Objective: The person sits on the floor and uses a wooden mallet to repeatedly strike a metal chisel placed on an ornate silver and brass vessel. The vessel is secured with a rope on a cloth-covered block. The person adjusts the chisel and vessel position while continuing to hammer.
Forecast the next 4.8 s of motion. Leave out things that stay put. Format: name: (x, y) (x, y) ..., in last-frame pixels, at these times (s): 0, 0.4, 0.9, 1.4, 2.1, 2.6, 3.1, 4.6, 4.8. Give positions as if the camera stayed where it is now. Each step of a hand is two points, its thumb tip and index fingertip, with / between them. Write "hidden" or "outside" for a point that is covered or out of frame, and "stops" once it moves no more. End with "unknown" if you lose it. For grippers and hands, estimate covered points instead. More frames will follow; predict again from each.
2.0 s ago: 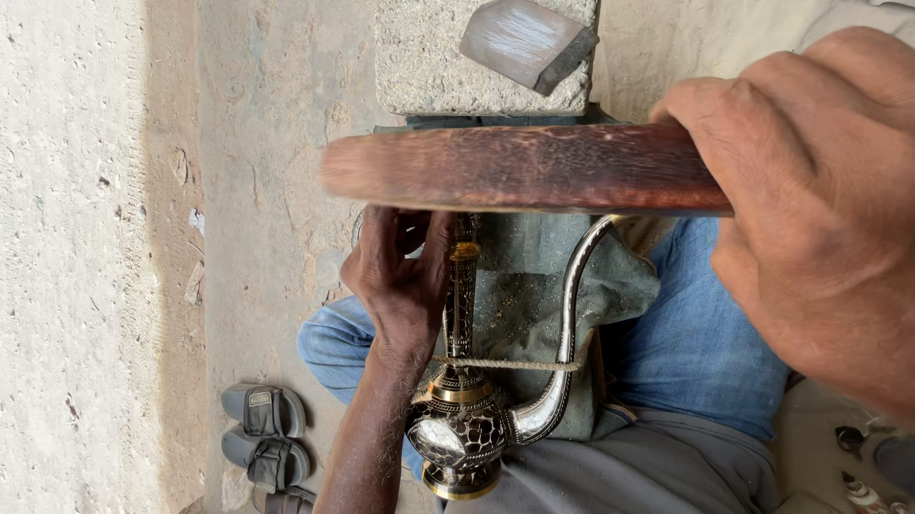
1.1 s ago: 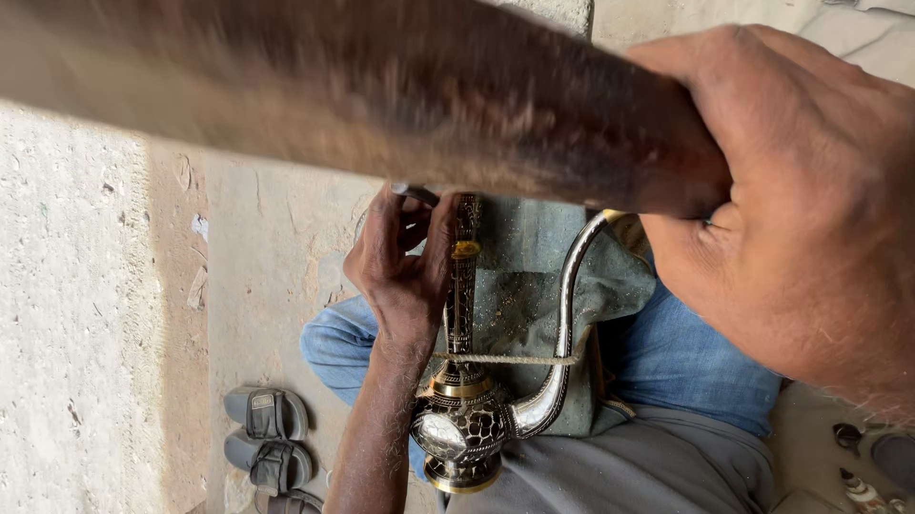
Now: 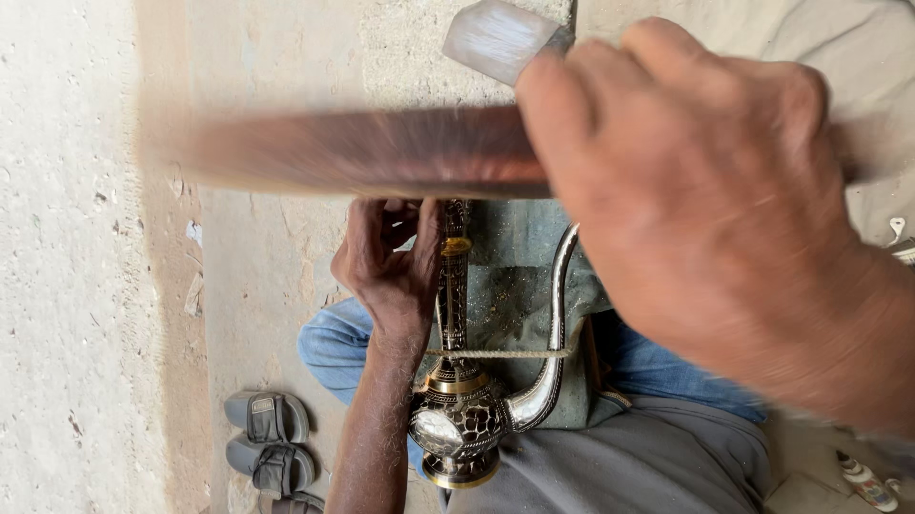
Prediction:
dark wooden mallet stick: (493, 150) (504, 134) (538, 135) (588, 77) (602, 141) (617, 180) (610, 153) (785, 106) (709, 96)
small metal chisel: (404, 191) (403, 190) (404, 194) (354, 212) (437, 195) (440, 196) (437, 183) (396, 163) (395, 171)
left hand: (431, 196)/(406, 188) (433, 197)/(398, 172) (438, 188)/(405, 172) (382, 191)/(355, 191) (458, 216)/(438, 181) (458, 211)/(437, 176) (457, 205)/(437, 160) (429, 185)/(412, 176) (432, 187)/(404, 185)
right hand: (565, 124)/(595, 118) (543, 103)/(573, 80) (626, 132)/(630, 97) (644, 140)/(668, 83) (689, 214)/(694, 160) (719, 214)/(707, 154) (703, 186)/(697, 136) (699, 203)/(714, 150) (697, 203)/(703, 100)

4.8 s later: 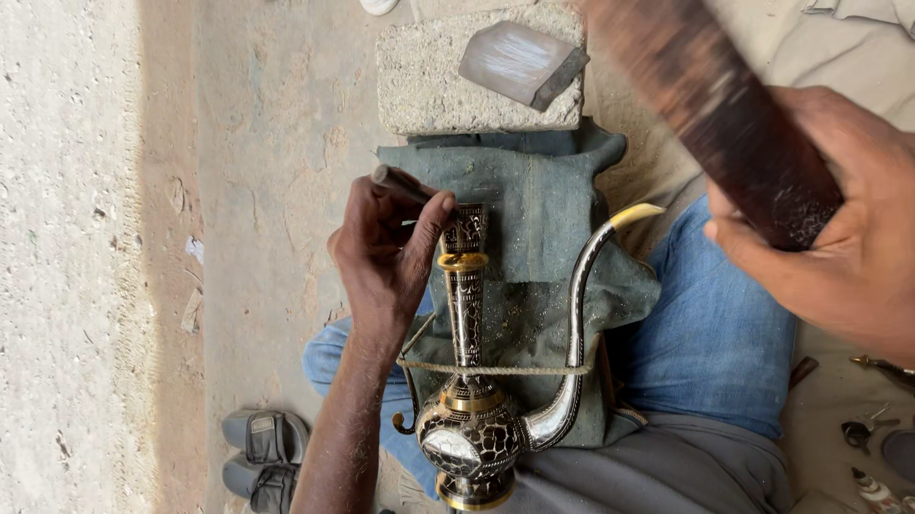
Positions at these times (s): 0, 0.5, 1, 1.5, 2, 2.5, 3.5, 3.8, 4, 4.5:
dark wooden mallet stick: (722, 114) (560, 161) (521, 144) (523, 127) (580, 133) (626, 103) (729, 247) (772, 252) (796, 243) (842, 290)
small metal chisel: (407, 187) (412, 188) (416, 190) (420, 191) (425, 195) (414, 204) (520, 211) (532, 212) (537, 214) (532, 205)
left hand: (444, 202)/(416, 201) (452, 206)/(417, 184) (453, 201)/(423, 186) (454, 197)/(429, 186) (456, 194)/(429, 198) (445, 196)/(420, 182) (526, 235)/(550, 183) (524, 241)/(558, 187) (526, 243)/(565, 191) (526, 230)/(560, 173)
right hand: (711, 218)/(716, 118) (761, 192)/(692, 120) (704, 167)/(655, 94) (690, 145)/(648, 83) (729, 157)/(692, 99) (775, 146)/(729, 69) (701, 362)/(725, 341) (706, 364)/(735, 323) (706, 362)/(725, 315) (715, 331)/(738, 304)

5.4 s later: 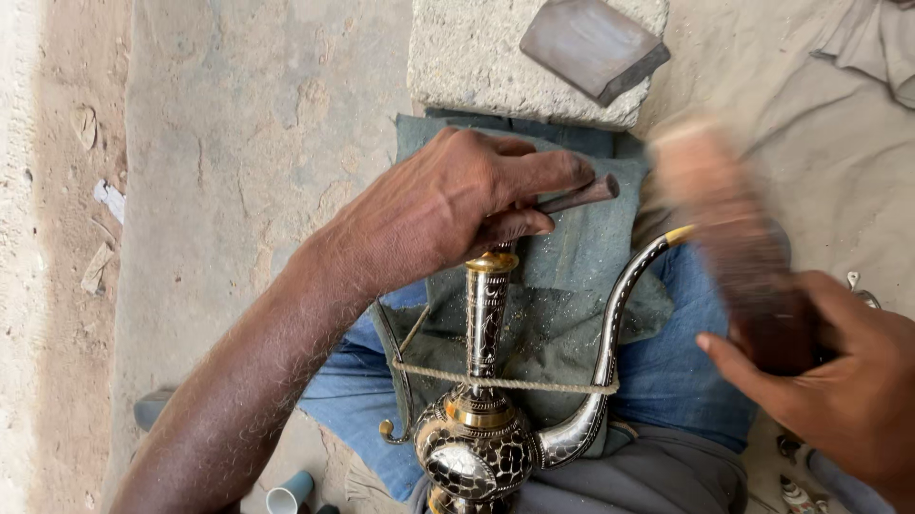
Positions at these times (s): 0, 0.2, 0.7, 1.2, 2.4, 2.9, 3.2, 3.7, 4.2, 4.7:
dark wooden mallet stick: (741, 264) (721, 266) (735, 257) (736, 262) (722, 223) (767, 204) (706, 225) (781, 192) (719, 218) (844, 208)
small metal chisel: (565, 200) (560, 201) (559, 198) (544, 195) (546, 183) (551, 182) (552, 178) (552, 180) (551, 182) (546, 171)
left hand: (564, 227)/(596, 167) (556, 233)/(587, 167) (556, 232)/(590, 159) (545, 226)/(561, 180) (537, 221)/(565, 152) (546, 215)/(571, 149) (538, 215)/(565, 154) (540, 212)/(563, 147) (536, 215)/(560, 156) (537, 208)/(557, 141)
right hand: (719, 346)/(743, 314) (722, 350)/(753, 322) (737, 343)/(773, 311) (739, 353)/(765, 321) (723, 313)/(751, 270) (712, 317)/(739, 281) (705, 312)/(737, 272) (716, 312)/(733, 273) (729, 302)/(759, 269) (738, 291)/(761, 265)

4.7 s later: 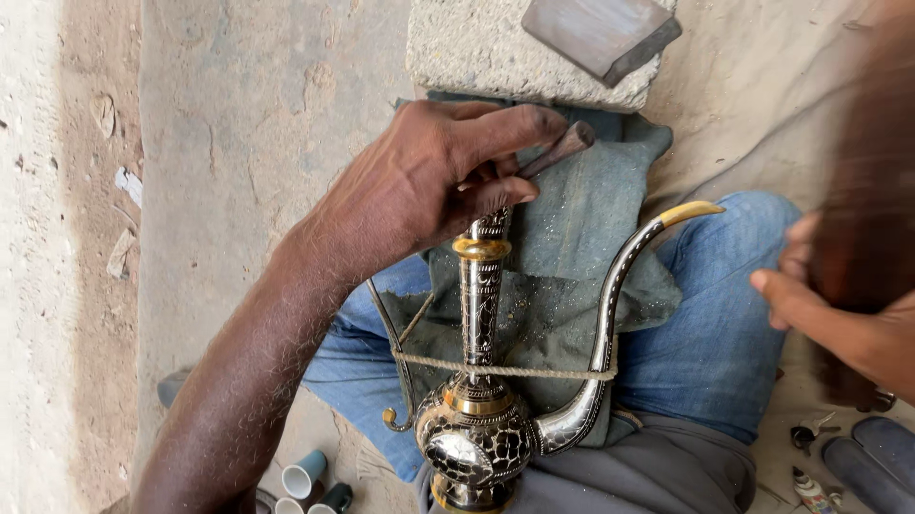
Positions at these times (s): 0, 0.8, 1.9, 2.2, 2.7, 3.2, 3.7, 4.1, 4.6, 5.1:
dark wooden mallet stick: (872, 193) (735, 187) (837, 150) (749, 194) (810, 156) (895, 168) (795, 155) (908, 197) (767, 181) (893, 201)
small metal chisel: (549, 156) (550, 156) (547, 153) (546, 158) (546, 153) (546, 149) (547, 148) (551, 147) (547, 149) (410, 124)
left hand: (540, 195)/(561, 125) (541, 196)/(560, 121) (538, 193)/(558, 118) (527, 200)/(546, 136) (547, 195)/(553, 129) (537, 194)/(554, 113) (547, 192)/(554, 121) (536, 190)/(553, 126) (543, 185)/(553, 131) (454, 166)/(423, 116)
right hand: (754, 280)/(779, 253) (740, 285)/(764, 253) (750, 264)/(779, 264) (750, 278)/(776, 269) (767, 263)/(792, 254) (767, 247)/(803, 244) (781, 261)/(805, 245) (785, 257)/(828, 237) (774, 282)/(807, 258) (761, 265)/(800, 239)

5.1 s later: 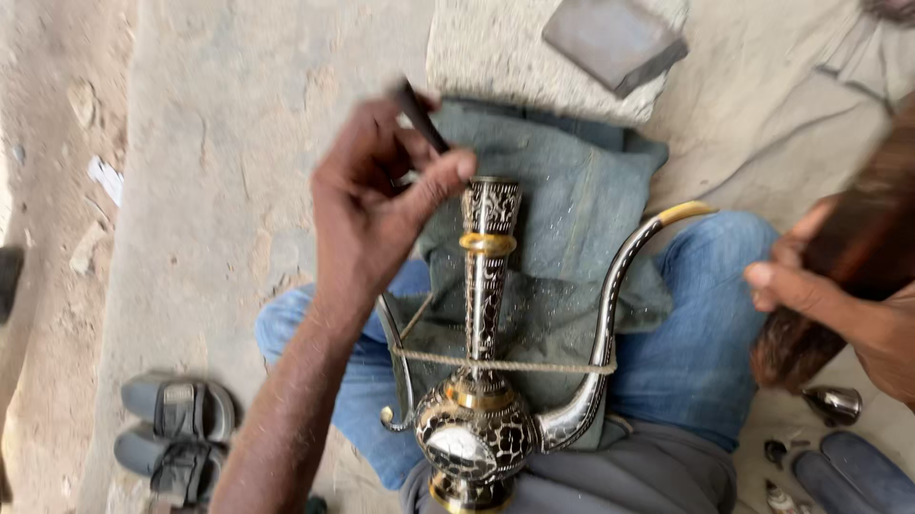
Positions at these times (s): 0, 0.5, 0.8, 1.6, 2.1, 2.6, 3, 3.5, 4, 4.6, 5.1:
dark wooden mallet stick: (865, 221) (702, 159) (601, 86) (803, 103) (640, 164) (638, 100) (762, 114) (710, 139) (816, 133) (763, 205) (664, 175)
small metal chisel: (425, 123) (447, 174) (447, 179) (438, 171) (449, 161) (461, 151) (461, 167) (460, 169) (472, 161) (510, 161) (531, 164)
left hand: (465, 166)/(437, 116) (491, 184)/(444, 184) (485, 184)/(441, 163) (480, 175)/(452, 155) (481, 194)/(452, 154) (486, 185)/(467, 160) (494, 190)/(479, 161) (492, 201)/(465, 153) (493, 190)/(480, 174) (505, 195)/(509, 160) (515, 197)/(538, 148)
right hand: (746, 278)/(781, 254) (812, 220)/(799, 158) (810, 183)/(805, 120) (777, 164)/(782, 89) (760, 197)/(766, 132) (761, 192)/(785, 123) (764, 203)/(778, 138) (764, 210)/(794, 156) (756, 203)/(783, 166) (689, 284)/(701, 239) (691, 263)/(703, 241)

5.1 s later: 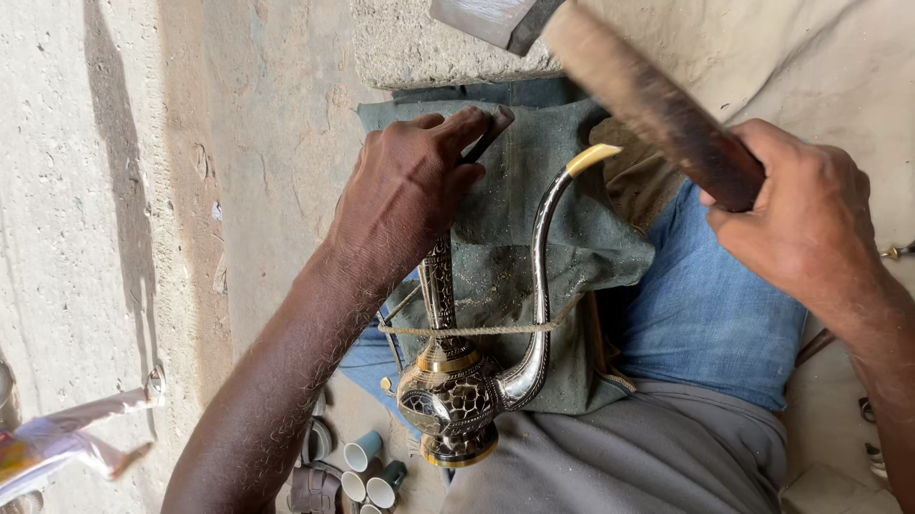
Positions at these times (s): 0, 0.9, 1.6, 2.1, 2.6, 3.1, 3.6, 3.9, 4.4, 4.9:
dark wooden mallet stick: (665, 111) (769, 73) (795, 224) (821, 207) (840, 206) (862, 210) (862, 203) (857, 203) (846, 211) outside
small metal chisel: (486, 137) (486, 133) (413, 355) (603, 427) (634, 513) outside (438, 314) (433, 333) (434, 279) (490, 299)
ornate silver and brass vessel: (445, 340) (445, 340) (445, 340) (445, 340) (445, 340) (445, 340) (445, 340) (445, 340) (460, 333) (461, 348)
thin beige rope: (469, 330) (469, 330) (469, 330) (469, 330) (469, 330) (469, 330) (469, 330) (474, 344) (487, 333) (488, 337)
left hand: (478, 172)/(489, 120) (475, 170)/(487, 117) (450, 372)/(443, 353) (590, 442)/(592, 412) (604, 511)/(618, 477) outside (444, 347)/(440, 306) (444, 366)/(449, 337) (456, 318)/(457, 293) (481, 325)/(504, 276)
right hand: (714, 204)/(723, 176) (704, 120)/(722, 81) (745, 262)/(763, 238) (760, 255)/(783, 225) (773, 245)/(799, 217) (790, 246)/(820, 219) (789, 239)/(819, 215) (790, 248)/(812, 225) (791, 265)/(814, 239) (825, 347)/(842, 292)

